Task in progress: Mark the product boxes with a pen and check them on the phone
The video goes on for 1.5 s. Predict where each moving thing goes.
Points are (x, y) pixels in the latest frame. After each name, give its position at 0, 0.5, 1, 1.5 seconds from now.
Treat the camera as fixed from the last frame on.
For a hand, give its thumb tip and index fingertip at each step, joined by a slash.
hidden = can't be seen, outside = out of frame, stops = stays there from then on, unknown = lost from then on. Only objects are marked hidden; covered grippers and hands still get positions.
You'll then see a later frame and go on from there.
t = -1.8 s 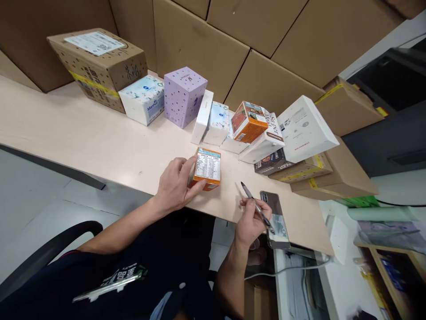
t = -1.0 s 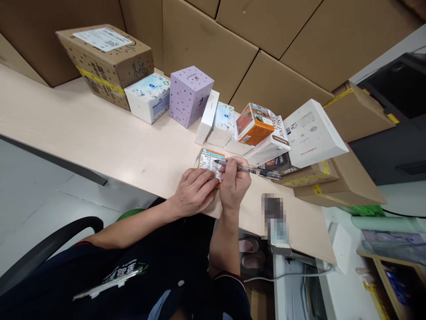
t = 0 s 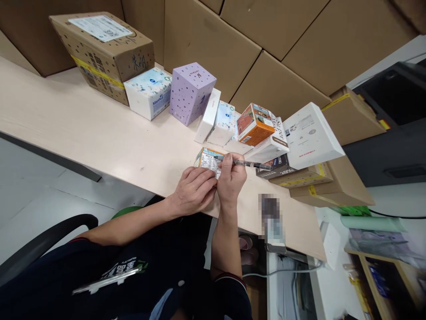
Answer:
black pen: (244, 164) (243, 163) (248, 170) (231, 182)
right hand: (230, 154)/(222, 161) (229, 154)/(222, 160) (235, 157)/(228, 159) (235, 185)/(230, 168)

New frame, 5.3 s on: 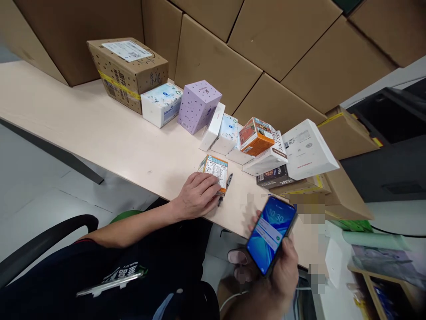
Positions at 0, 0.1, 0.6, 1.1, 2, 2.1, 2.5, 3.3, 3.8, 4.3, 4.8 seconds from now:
orange carton with white nutrition label: (215, 172) (215, 172) (196, 161) (168, 135) (141, 124) stops
purple patterned tea box: (199, 106) (199, 106) (199, 106) (199, 106) (199, 106) (199, 106) (202, 104) (204, 171) stops
left hand: (218, 194)/(223, 189) (221, 195)/(223, 188) (196, 176)/(202, 172) (171, 149)/(172, 143) (187, 140)/(190, 125) (197, 133)/(198, 108) (208, 107)/(202, 92) (185, 183)/(181, 138) (188, 183)/(196, 148) (183, 171)/(193, 145) (180, 162)/(191, 151)
right hand: (279, 233)/(284, 217) (275, 233)/(290, 224) (267, 229)/(285, 222) (264, 223)/(276, 215) (242, 211)/(241, 205) (242, 211)/(241, 206) (242, 212)/(240, 206) (229, 209)/(229, 195) (218, 213)/(233, 190) (216, 206)/(228, 192) (216, 204)/(226, 191)

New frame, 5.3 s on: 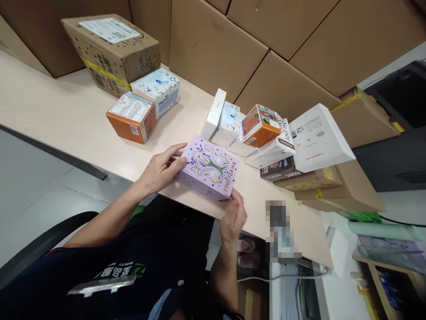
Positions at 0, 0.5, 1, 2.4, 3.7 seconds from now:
black pen: hidden (239, 180) (258, 193) (252, 173) (240, 177)
left hand: (187, 158)/(187, 145) (184, 166)/(190, 150) (229, 200)/(230, 183) (231, 198)/(229, 185) (231, 198)/(226, 185)
right hand: (232, 200)/(228, 187) (229, 195)/(223, 189) (259, 193)/(258, 185) (236, 162)/(231, 165) (240, 190)/(236, 175)

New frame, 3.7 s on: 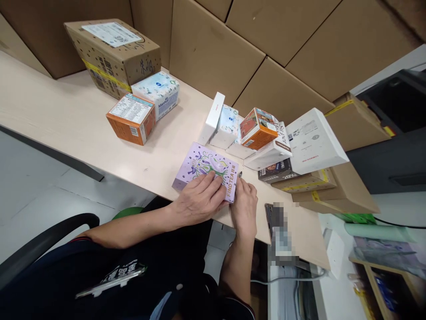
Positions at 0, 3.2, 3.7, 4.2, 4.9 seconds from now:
black pen: (238, 179) hidden hidden hidden (234, 192)
smartphone in clear case: (280, 234) hidden hidden (272, 230) (268, 224)
purple patterned tea box: (207, 173) hidden hidden (207, 167) (201, 163)

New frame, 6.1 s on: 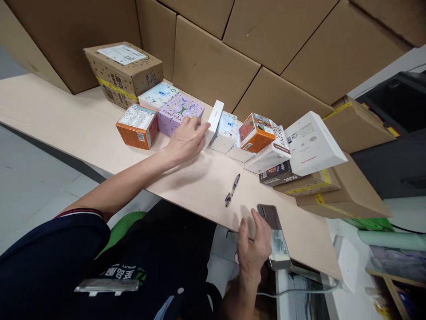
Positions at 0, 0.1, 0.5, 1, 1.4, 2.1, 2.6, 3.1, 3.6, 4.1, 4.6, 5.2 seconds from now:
black pen: (232, 190) (232, 190) (232, 190) (232, 190) (232, 190) (232, 190) (232, 190) (234, 183) (247, 193) (256, 205) (256, 207) (248, 205)
slim white power bank box: (213, 124) (214, 120) (203, 135) (202, 166) (209, 167) (208, 176) (215, 175) (206, 162) (203, 164) (202, 164) (202, 167) (205, 170)
left hand: (201, 136)/(206, 126) (213, 139)/(212, 124) (193, 147)/(193, 137) (179, 147)/(177, 137) (182, 152)/(183, 139) (179, 145)/(192, 144) (194, 169)/(196, 148) (187, 152)/(184, 143) (185, 154)/(185, 140) (190, 165)/(184, 141) (189, 167)/(191, 151) (189, 169)/(194, 153)
right hand: (244, 220)/(250, 210) (237, 216)/(240, 205) (235, 213)/(235, 205) (223, 202)/(235, 188) (225, 203)/(239, 191) (229, 204)/(244, 194) (238, 201)/(254, 191) (229, 190)/(232, 178) (251, 199)/(247, 193) (261, 206)/(262, 208) (251, 199)/(248, 200) (232, 193)/(230, 194)

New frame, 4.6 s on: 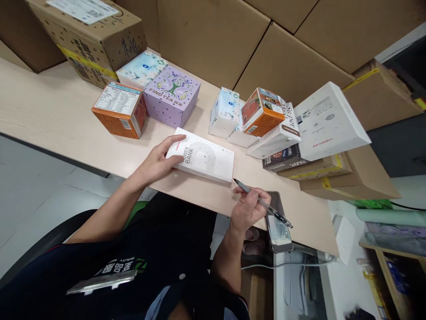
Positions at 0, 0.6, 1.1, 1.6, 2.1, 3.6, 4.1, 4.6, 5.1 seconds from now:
black pen: (263, 204) (253, 199) (250, 197) (254, 200) (242, 185) (238, 185) hidden hidden hidden
smartphone in clear case: (278, 223) (278, 223) (278, 223) (278, 223) (278, 223) (265, 226) (227, 195) (224, 188) (224, 189)
left hand: (185, 157)/(186, 138) (185, 160)/(190, 141) (185, 160)/(189, 141) (185, 160)/(189, 141) (185, 156)/(182, 135) (209, 192)/(223, 186) (203, 187)/(220, 179) (202, 180)/(217, 175) (201, 180)/(216, 177)
right hand: (255, 190)/(251, 191) (234, 184)/(231, 184) (232, 183)/(229, 183) (236, 184)/(235, 182) (247, 186)/(243, 171) (273, 235)/(251, 202) (243, 187)/(215, 182) (240, 180)/(212, 176) (240, 182)/(216, 177)

